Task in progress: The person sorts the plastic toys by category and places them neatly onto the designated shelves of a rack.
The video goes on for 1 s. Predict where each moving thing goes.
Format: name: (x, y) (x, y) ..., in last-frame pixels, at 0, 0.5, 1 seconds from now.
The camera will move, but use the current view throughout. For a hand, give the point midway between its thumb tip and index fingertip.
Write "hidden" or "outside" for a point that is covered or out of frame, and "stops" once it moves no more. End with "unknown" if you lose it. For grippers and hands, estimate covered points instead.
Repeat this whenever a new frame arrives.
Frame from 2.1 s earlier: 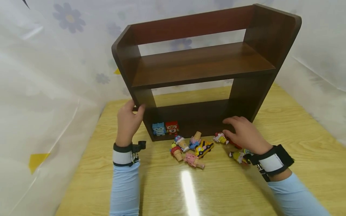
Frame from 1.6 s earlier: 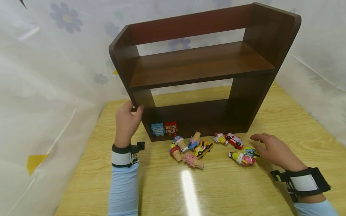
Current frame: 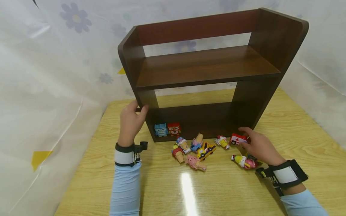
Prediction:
red and white toy ambulance: (238, 140) (229, 126) (204, 112)
right hand: (241, 137) (232, 126) (206, 112)

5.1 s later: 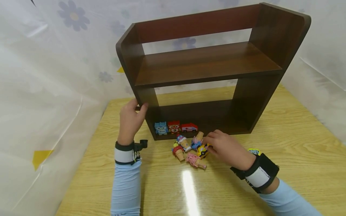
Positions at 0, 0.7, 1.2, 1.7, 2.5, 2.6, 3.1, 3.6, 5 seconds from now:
orange-yellow toy truck: (203, 150) (206, 152) (209, 156) (209, 155) (208, 148) (209, 144) (211, 127) (211, 117) (206, 126)
right hand: (206, 147) (210, 148) (214, 153) (216, 153) (214, 146) (216, 143) (219, 126) (218, 116) (213, 123)

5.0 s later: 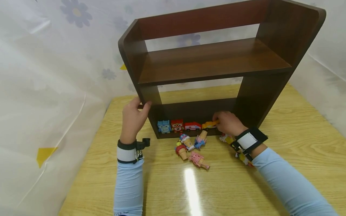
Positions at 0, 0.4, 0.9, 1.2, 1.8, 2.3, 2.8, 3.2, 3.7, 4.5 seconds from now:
right hand: (217, 122) (217, 120) (230, 114) (244, 117) (256, 131) (259, 147) (259, 152) (261, 154) (261, 155) (264, 155)

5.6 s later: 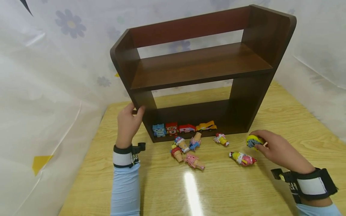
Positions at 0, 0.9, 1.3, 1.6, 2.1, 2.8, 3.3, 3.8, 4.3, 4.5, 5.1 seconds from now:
lime yellow and blue toy car: (255, 141) (241, 129) (234, 125) (229, 123) (227, 122) (225, 121) stops
right hand: (254, 141) (242, 131) (236, 126) (231, 123) (230, 121) (227, 120) (227, 122) (227, 122) (226, 116) (220, 116) (200, 138)

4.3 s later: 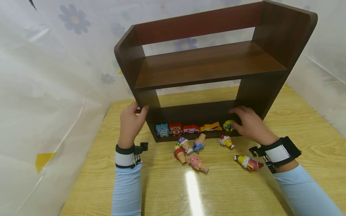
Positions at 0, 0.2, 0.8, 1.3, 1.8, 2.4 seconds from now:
pink ice cream cone figure: (198, 164) (198, 164) (198, 164) (198, 164) (193, 162) (191, 161)
right hand: (232, 118) (227, 118) (205, 141) (194, 158) (191, 161) (188, 161)

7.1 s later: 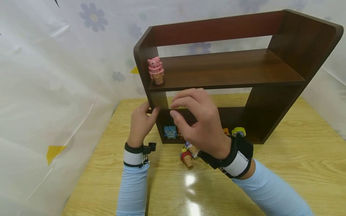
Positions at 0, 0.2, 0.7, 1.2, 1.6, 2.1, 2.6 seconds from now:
right hand: (173, 110) (173, 125) (175, 149) (182, 155) (184, 153) (181, 158) (180, 161)

